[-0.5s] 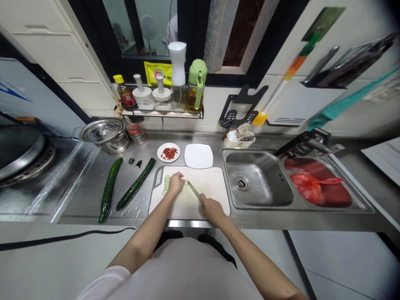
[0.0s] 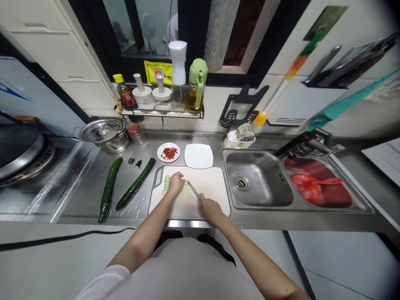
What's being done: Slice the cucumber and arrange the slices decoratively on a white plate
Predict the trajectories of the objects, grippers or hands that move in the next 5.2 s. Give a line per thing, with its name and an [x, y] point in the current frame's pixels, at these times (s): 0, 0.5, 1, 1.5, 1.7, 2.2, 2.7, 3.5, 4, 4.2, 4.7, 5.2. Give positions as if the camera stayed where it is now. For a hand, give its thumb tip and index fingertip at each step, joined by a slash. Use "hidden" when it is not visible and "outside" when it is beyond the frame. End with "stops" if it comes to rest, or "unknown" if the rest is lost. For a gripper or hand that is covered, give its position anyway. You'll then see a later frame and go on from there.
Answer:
kitchen knife with black handle: [197, 194] [197, 194] [196, 193] [196, 193] [196, 194] [196, 195] [199, 198] [202, 199] [202, 199] [201, 199] [216, 201] [223, 195]
thin cucumber slice: [186, 182] [186, 182] [186, 182] [186, 182] [186, 182] [186, 182] [186, 182] [189, 182] [169, 190] [167, 195] stops
left hand: [183, 180]/[183, 177] [182, 180]/[183, 177] [182, 180]/[183, 177] [183, 180]/[183, 177] [183, 180]/[183, 177] [183, 180]/[183, 177] [183, 180]/[183, 177] [185, 183]/[187, 181] [172, 191]/[172, 190] [164, 194]/[165, 193] [163, 194]/[164, 191] [170, 187]/[171, 184]
right hand: [205, 205]/[201, 198] [205, 206]/[201, 199] [204, 203]/[199, 197] [204, 202]/[199, 196] [204, 202]/[199, 196] [205, 204]/[200, 197] [208, 209]/[203, 202] [209, 210]/[205, 202] [207, 209]/[204, 201] [208, 209]/[205, 201] [215, 194]/[215, 194] [224, 189]/[224, 189]

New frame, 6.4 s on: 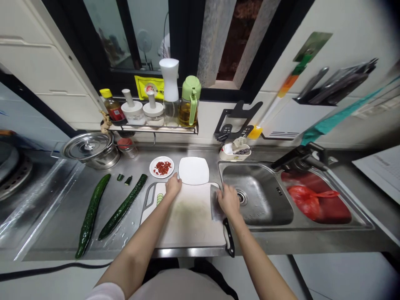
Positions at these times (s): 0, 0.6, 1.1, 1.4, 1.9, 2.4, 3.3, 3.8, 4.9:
white square plate: [194, 171] [194, 171] [193, 173] [190, 188] [187, 208] [186, 211] stops
thin cucumber slice: [156, 217] [156, 217] [156, 217] [156, 217] [156, 217] [156, 217] [156, 217] [155, 217] [178, 220]
left hand: [179, 180]/[177, 173] [179, 179]/[179, 175] [176, 181]/[175, 177] [170, 198]/[171, 192] [166, 220]/[167, 213] [165, 220]/[167, 213] [152, 219]/[149, 217] [153, 220]/[153, 220] [176, 217]/[174, 215]
right hand: [219, 190]/[222, 185] [208, 177]/[209, 173] [209, 179]/[208, 175] [208, 194]/[208, 189] [207, 214]/[207, 209] [206, 217]/[206, 211] [205, 209]/[207, 203] [204, 212]/[204, 207] [179, 216]/[178, 217]

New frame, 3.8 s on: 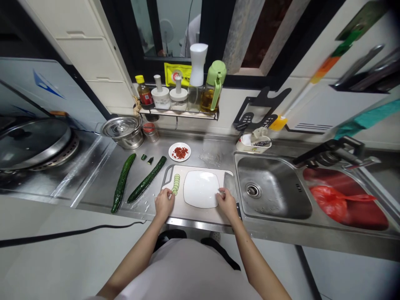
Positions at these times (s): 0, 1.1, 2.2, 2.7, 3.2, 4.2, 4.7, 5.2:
thin cucumber slice: [174, 193] [196, 193] [196, 186] [200, 183] [200, 176] stops
left hand: [172, 195]/[171, 195] [195, 191]/[192, 190] [198, 187]/[194, 187] [201, 181]/[198, 183] [198, 177]/[198, 177] [200, 174]/[200, 173] stops
right hand: [218, 194]/[218, 190] [196, 190]/[196, 192] [198, 188]/[199, 191] [200, 182]/[202, 186] [203, 177]/[202, 179] stops

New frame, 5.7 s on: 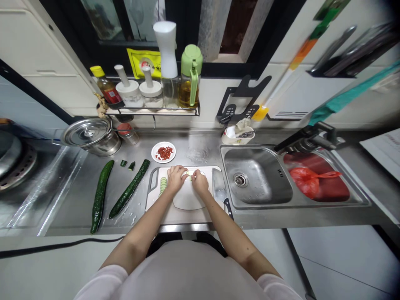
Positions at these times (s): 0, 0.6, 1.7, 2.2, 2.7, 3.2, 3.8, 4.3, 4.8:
thin cucumber slice: hidden hidden hidden [163, 195] [163, 195] [162, 195] [178, 191] stops
left hand: [187, 174]/[188, 170] [188, 174]/[189, 171] [187, 173]/[188, 170] [160, 187]/[160, 183] [158, 199]/[156, 198] [160, 198]/[159, 197] [178, 195]/[175, 189] [181, 194]/[179, 190] [179, 188]/[178, 186]
right hand: [193, 175]/[193, 175] [191, 181]/[190, 177] [198, 179]/[199, 175] [210, 188]/[211, 184] [211, 191]/[211, 187] [209, 192]/[208, 188] [181, 191]/[180, 188] [183, 189]/[185, 192] [184, 191]/[184, 193]

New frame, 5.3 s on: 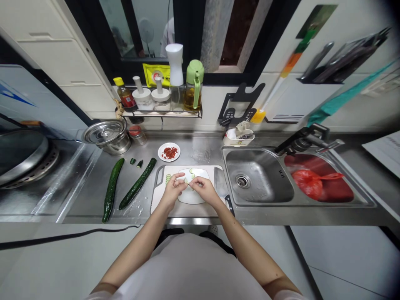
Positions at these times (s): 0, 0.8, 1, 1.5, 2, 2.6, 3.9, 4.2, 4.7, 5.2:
thin cucumber slice: [188, 185] [188, 188] [189, 187] [190, 180] [193, 175] stops
left hand: [188, 183]/[184, 174] [190, 188]/[186, 184] [190, 187]/[187, 183] [189, 181]/[188, 180] [190, 174]/[191, 173] [188, 173]/[190, 173] [191, 171]/[191, 172] stops
right hand: [190, 183]/[191, 186] [190, 188]/[192, 190] [190, 187]/[192, 189] [191, 180]/[195, 181] [197, 172]/[195, 172] [196, 170]/[195, 171] [194, 174]/[198, 173] [194, 175]/[198, 175] [194, 175]/[198, 175] [197, 171]/[200, 172]

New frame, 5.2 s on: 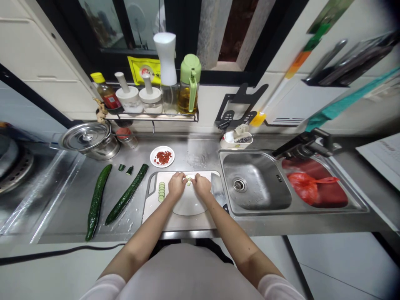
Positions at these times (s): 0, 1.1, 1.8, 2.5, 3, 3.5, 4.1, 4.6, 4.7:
thin cucumber slice: [161, 198] [161, 198] [161, 198] [161, 198] [161, 198] [163, 197] [178, 198] stops
left hand: [186, 179]/[185, 178] [169, 201]/[168, 196] [166, 203]/[168, 195] [158, 204]/[156, 200] [160, 201]/[157, 199] [162, 198]/[161, 198] [177, 200]/[175, 196] stops
right hand: [192, 179]/[196, 179] [207, 194]/[209, 192] [206, 198]/[207, 192] [205, 199]/[208, 191] [206, 199]/[207, 191] [206, 196]/[207, 190] [180, 197]/[181, 199] stops

